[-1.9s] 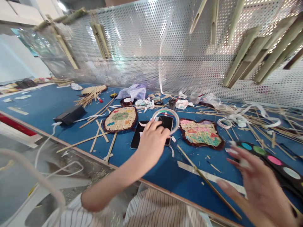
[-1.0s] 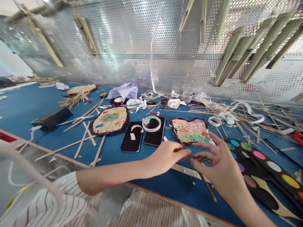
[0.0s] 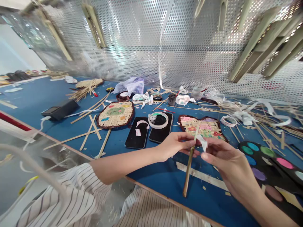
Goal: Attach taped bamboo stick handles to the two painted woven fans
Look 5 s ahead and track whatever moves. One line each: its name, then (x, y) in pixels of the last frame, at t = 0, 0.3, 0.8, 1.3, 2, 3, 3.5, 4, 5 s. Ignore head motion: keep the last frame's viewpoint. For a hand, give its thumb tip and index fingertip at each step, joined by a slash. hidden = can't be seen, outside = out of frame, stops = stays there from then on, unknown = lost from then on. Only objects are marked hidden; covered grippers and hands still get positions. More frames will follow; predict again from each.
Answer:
greenish bamboo stick handle: (190, 161) (191, 159) (195, 156) (202, 166) (199, 168) (194, 146) (197, 149) (188, 143) (193, 145)
short piece of white tape: (202, 142) (205, 137) (203, 140) (204, 139) (200, 143) (204, 142) (209, 146) (203, 133) (187, 121)
left hand: (203, 144)/(200, 144) (203, 142)/(200, 142) (199, 139)/(197, 138) (202, 146)/(202, 148) (203, 151)/(204, 148) (200, 144)/(201, 151) (201, 147)/(203, 158) (195, 139)/(198, 146) (195, 135)/(201, 140)
right hand: (202, 151)/(204, 140) (219, 143)/(206, 134) (207, 146)/(204, 136) (218, 143)/(205, 136) (203, 149)/(205, 139) (205, 151)/(211, 139) (217, 149)/(223, 143) (232, 141)/(232, 138) (188, 158)/(188, 166)

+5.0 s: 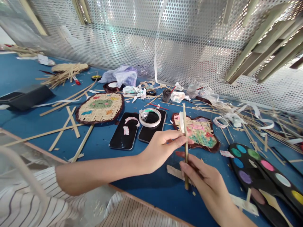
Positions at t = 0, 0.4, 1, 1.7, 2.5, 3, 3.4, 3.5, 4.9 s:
greenish bamboo stick handle: (187, 150) (191, 149) (193, 152) (191, 156) (199, 155) (196, 158) (195, 159) stops
short piece of white tape: (182, 122) (181, 123) (181, 123) (180, 123) (184, 122) (180, 123) (176, 124) (176, 124) (174, 125)
left hand: (190, 139)/(196, 145) (184, 133)/(186, 139) (185, 135)/(187, 144) (181, 134)/(183, 144) (182, 130)/(178, 139) (180, 134)/(185, 134) (179, 134)/(184, 135) (180, 136)/(184, 136) (182, 139)/(182, 138)
right hand: (180, 164)/(179, 173) (189, 165)/(182, 156) (193, 167)/(186, 153) (189, 164)/(180, 156) (199, 155)/(185, 150) (196, 156)/(185, 156) (194, 155)/(186, 158) (195, 155)/(189, 163) (196, 158)/(184, 157)

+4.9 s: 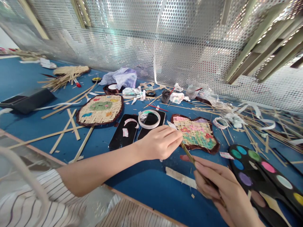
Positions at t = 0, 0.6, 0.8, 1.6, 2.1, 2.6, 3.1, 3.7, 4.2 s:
short piece of white tape: (173, 127) (176, 128) (177, 128) (180, 127) (179, 128) (178, 127) (178, 128) (177, 128) (176, 126)
right hand: (194, 160)/(183, 159) (195, 159)/(185, 157) (197, 159)/(189, 162) (194, 157)/(188, 160) (191, 158)/(200, 179) (192, 157)/(187, 166) (191, 158)/(185, 163) (190, 157)/(203, 181) (192, 157)/(183, 157)

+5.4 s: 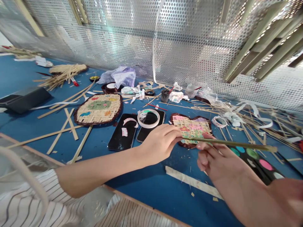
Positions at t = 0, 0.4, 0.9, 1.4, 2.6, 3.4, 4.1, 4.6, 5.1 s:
greenish bamboo stick handle: (219, 142) (223, 159) (222, 159) (222, 166) (219, 166) (218, 174) (223, 183) (218, 192) (212, 201)
short piece of white tape: hidden hidden hidden hidden hidden hidden hidden (182, 156) (173, 152)
left hand: (181, 138)/(184, 139) (185, 144)/(191, 144) (183, 145)/(189, 147) (185, 146)/(190, 149) (182, 145)/(188, 148) (181, 147)/(190, 148) (180, 145)/(198, 154) (184, 179)/(193, 180) (177, 169)/(188, 169)
right hand: (253, 156)/(208, 142) (218, 154)/(208, 150) (215, 154)/(206, 152) (217, 162)/(207, 156) (217, 163)/(207, 156) (212, 174)/(205, 160) (221, 189)/(209, 167) unknown

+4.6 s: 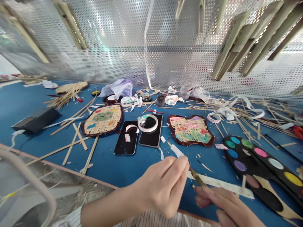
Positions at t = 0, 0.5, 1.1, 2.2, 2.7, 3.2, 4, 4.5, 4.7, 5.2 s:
greenish bamboo stick handle: (209, 178) (205, 186) (209, 191) hidden hidden (208, 191) (212, 191) (210, 193) (211, 195) (210, 195)
short piece of white tape: (177, 151) (170, 149) (177, 151) (179, 150) (181, 150) (181, 150) (180, 150) (176, 149) stops
left hand: (180, 171)/(188, 170) (174, 163)/(181, 161) (168, 162)/(186, 161) (179, 164)/(188, 163) (176, 159)/(182, 159) (181, 163)/(188, 162) (178, 157)/(186, 160) (177, 163)/(190, 163) (179, 164)/(189, 165) (175, 161)/(187, 168)

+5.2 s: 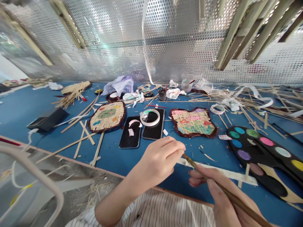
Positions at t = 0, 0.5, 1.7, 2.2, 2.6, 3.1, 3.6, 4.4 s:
greenish bamboo stick handle: (210, 180) (217, 178) (224, 162) (226, 162) (231, 165) (233, 167) (232, 174) (223, 178)
left hand: (175, 150)/(187, 157) (182, 159)/(188, 155) (181, 151)/(182, 155) (185, 151)/(188, 160) (192, 154)/(190, 159) (189, 154)/(189, 160) stops
right hand: (209, 179)/(200, 167) (217, 177)/(206, 165) (225, 159)/(215, 157) (228, 158)/(219, 159) (233, 160)/(224, 161) (227, 161)/(217, 161) (227, 167)/(216, 163) (217, 174)/(206, 165)

